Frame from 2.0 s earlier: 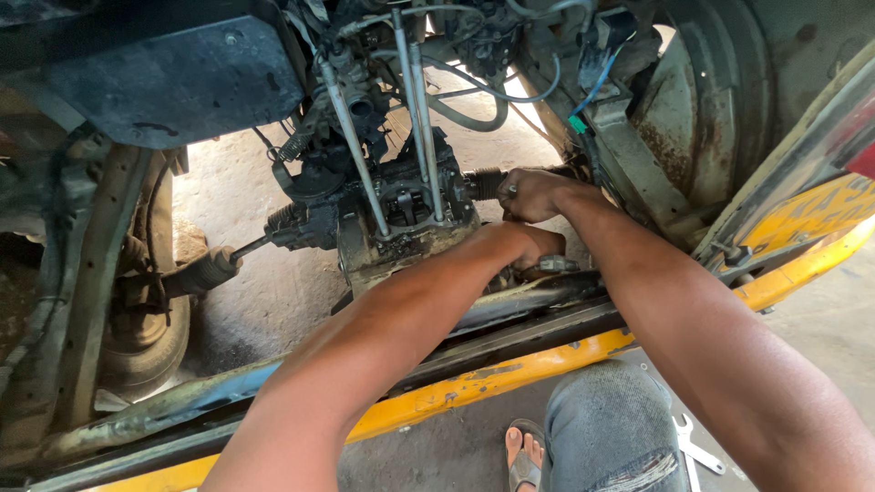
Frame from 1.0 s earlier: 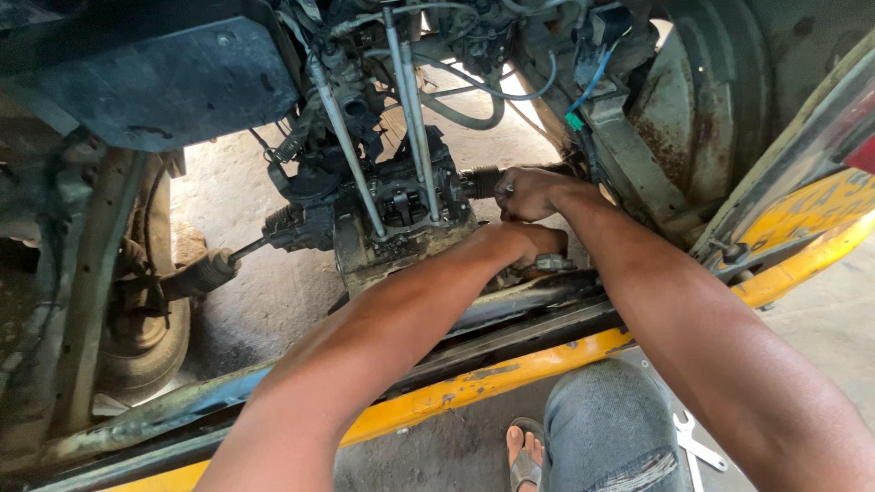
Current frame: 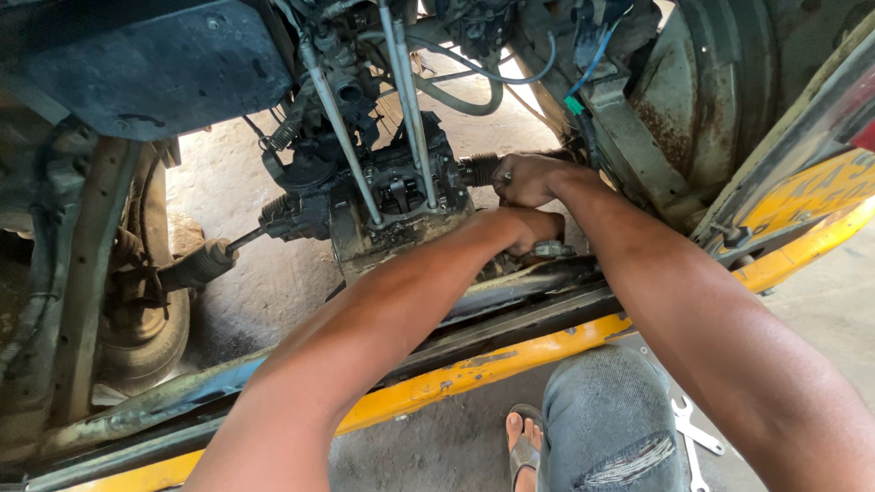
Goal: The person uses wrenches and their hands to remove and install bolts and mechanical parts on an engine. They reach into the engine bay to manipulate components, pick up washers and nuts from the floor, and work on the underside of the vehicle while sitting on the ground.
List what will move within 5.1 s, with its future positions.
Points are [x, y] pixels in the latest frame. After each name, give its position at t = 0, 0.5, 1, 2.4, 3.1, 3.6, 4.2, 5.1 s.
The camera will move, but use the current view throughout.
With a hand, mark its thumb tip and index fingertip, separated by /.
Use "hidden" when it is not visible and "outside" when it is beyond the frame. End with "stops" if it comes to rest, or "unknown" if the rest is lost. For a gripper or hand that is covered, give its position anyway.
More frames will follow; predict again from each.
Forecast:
ratchet wrench: [505, 180] [506, 180] [508, 177] [508, 176] [520, 191] [519, 170] [593, 88] outside
socket extension bar: hidden hidden hidden hidden hidden hidden [538, 166] outside
left hand: [526, 250]/[541, 244] [516, 250]/[533, 248] [524, 255]/[555, 246] [527, 259]/[545, 249] [545, 259]/[557, 239] [567, 212]/[568, 205] [514, 85]/[507, 68] [572, 45]/[553, 45]
right hand: [510, 202]/[503, 178] [507, 202]/[499, 183] [508, 204]/[501, 181] [505, 195]/[502, 177] [505, 190]/[504, 171] [510, 145]/[506, 158] [577, 59]/[573, 43] [580, 105]/[579, 92]

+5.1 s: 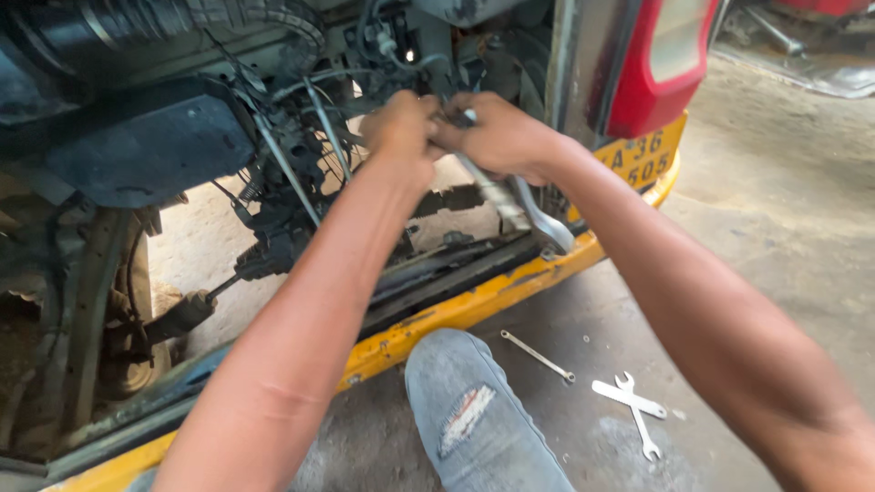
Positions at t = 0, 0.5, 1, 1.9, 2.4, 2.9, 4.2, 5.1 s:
ratchet wrench: [520, 191] [637, 283] [556, 236] [571, 373] stops
socket extension bar: [489, 189] [623, 278] [540, 238] [556, 379] stops
offset ring spanner: [537, 355] [537, 355] [537, 355] [516, 231] [505, 171] hidden [427, 188] [419, 194]
left hand: [426, 100]/[419, 102] [603, 191]/[580, 187] [446, 191]/[454, 187] [475, 188]/[473, 167] [444, 107]/[446, 97] [434, 156]/[432, 131] [429, 238]/[423, 230] [448, 255]/[439, 224]
right hand: [428, 131]/[438, 126] [588, 210]/[575, 217] [509, 188]/[521, 194] [475, 210]/[480, 199] [493, 125]/[518, 133] unknown

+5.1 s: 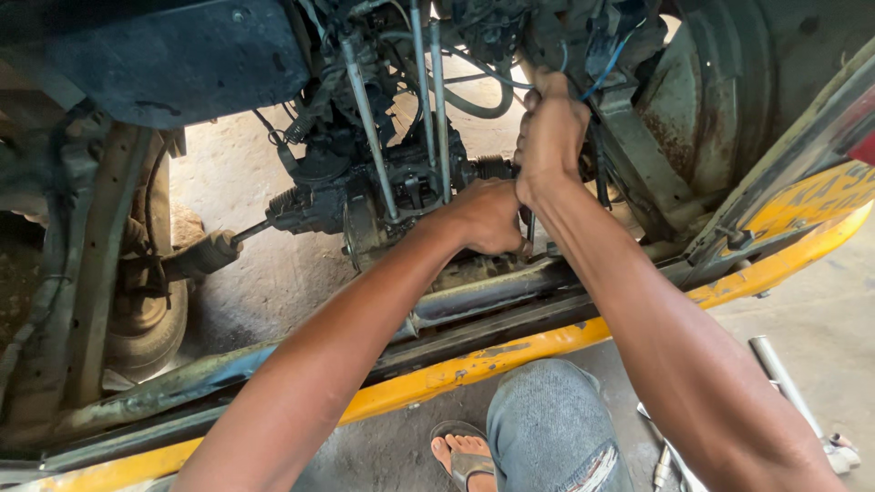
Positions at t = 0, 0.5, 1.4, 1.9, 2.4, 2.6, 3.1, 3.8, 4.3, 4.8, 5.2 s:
offset ring spanner: [530, 184] [555, 195] [565, 158] [539, 166] [531, 178] [520, 179] [553, 172] [585, 177] [540, 158] [560, 170] [594, 193]
left hand: [528, 255]/[519, 211] [520, 254]/[525, 231] [520, 247]/[516, 226] [514, 242]/[523, 227] [513, 242]/[519, 231] [511, 243]/[517, 237] [507, 244]/[513, 244] [515, 242]/[518, 236] [520, 242]/[513, 239] [515, 248]/[519, 240] [523, 241]/[524, 234]
right hand: [545, 71]/[537, 110] [570, 131]/[579, 159] [552, 166]/[547, 143] [543, 161]/[532, 146] [528, 167]/[532, 161] [512, 169]/[511, 167] [541, 181]/[540, 178] [571, 182]/[570, 179] [532, 166]/[526, 156] [550, 179]/[549, 172] [574, 218]/[585, 215]

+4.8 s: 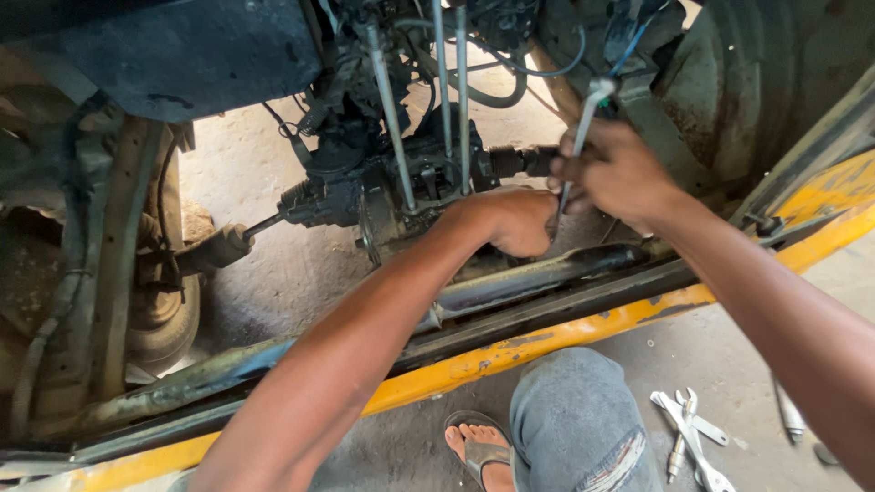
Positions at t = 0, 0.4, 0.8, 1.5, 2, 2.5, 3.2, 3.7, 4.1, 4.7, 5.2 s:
offset ring spanner: [576, 157] [612, 180] [624, 223] [612, 176] [599, 178] [614, 221] [585, 158] [560, 153] [599, 175] [598, 186] [579, 146]
left hand: [529, 238]/[531, 230] [537, 231]/[536, 224] [546, 224]/[537, 220] [545, 221]/[537, 219] [539, 212]/[533, 213] [542, 215]/[534, 205] [554, 184]/[545, 143] [562, 156]/[547, 163] [572, 135]/[562, 142] [576, 144]/[567, 142] [564, 128]/[557, 146]
right hand: [565, 167]/[564, 160] [590, 206]/[603, 202] [595, 234]/[613, 240] [602, 178]/[603, 176] [586, 188]/[598, 187] [607, 224]/[615, 228] [579, 140]/[577, 134] [552, 135]/[552, 127] [591, 178]/[602, 173] [596, 181]/[600, 175] [573, 131]/[569, 130]

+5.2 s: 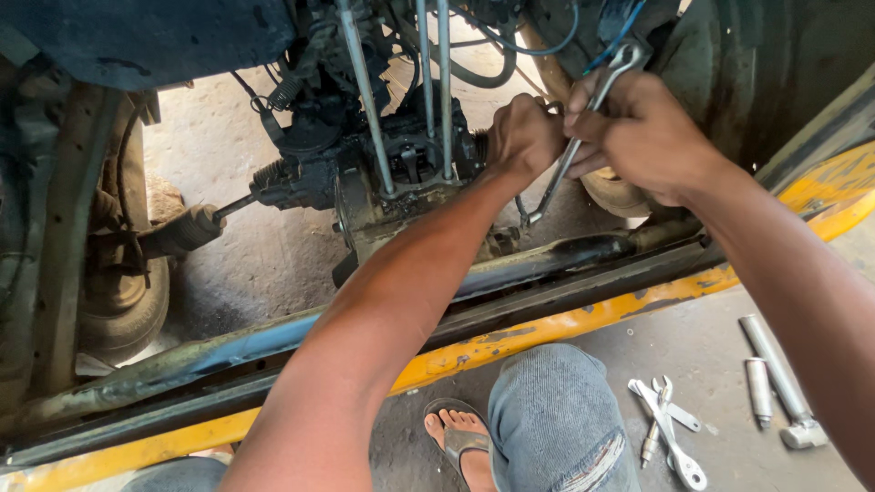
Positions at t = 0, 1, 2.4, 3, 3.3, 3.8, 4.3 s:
offset ring spanner: [577, 137] [687, 244] [574, 150] [607, 232] [620, 151] [544, 144] [613, 173]
left hand: [558, 115]/[550, 134] [559, 132]/[541, 132] [519, 178]/[526, 154] [516, 206]/[537, 182] [507, 217]/[526, 215] [504, 220]/[509, 216] [499, 220]/[516, 222]
right hand: [571, 120]/[566, 119] [656, 245]/[680, 264] [564, 136]/[561, 122] [573, 232]/[589, 231] [597, 161]/[592, 151] [538, 131]/[530, 117] [589, 188]/[588, 182]

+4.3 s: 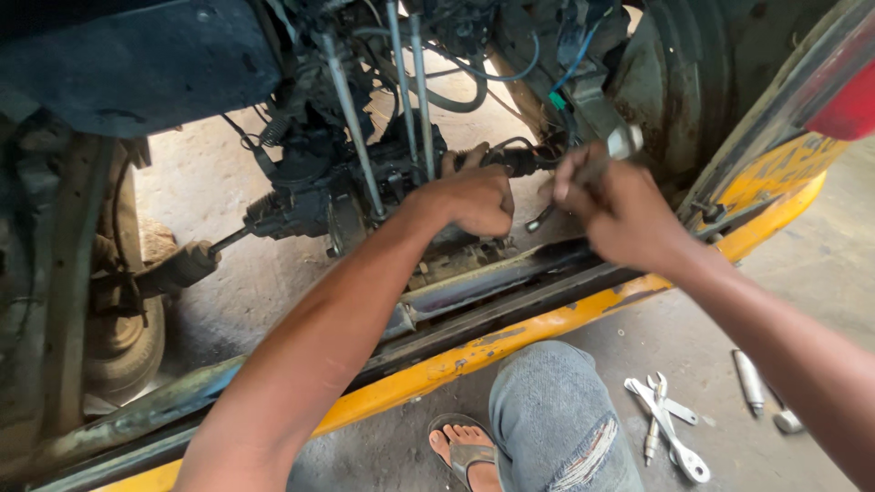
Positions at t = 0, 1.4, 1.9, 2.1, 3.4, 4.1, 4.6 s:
offset ring spanner: [581, 178] [520, 162] [512, 161] [510, 168] [615, 352] [570, 353] [556, 354]
left hand: [484, 229]/[500, 230] [494, 227]/[508, 218] [493, 229]/[502, 225] [493, 230]/[501, 228] [486, 231]/[493, 235] [470, 224]/[479, 215] [469, 228]/[493, 216]
right hand: [561, 192]/[559, 187] [517, 146]/[514, 129] [503, 147]/[506, 128] [502, 148]/[511, 132] [603, 332]/[624, 339] [526, 310]/[524, 298] [551, 365]/[551, 353]

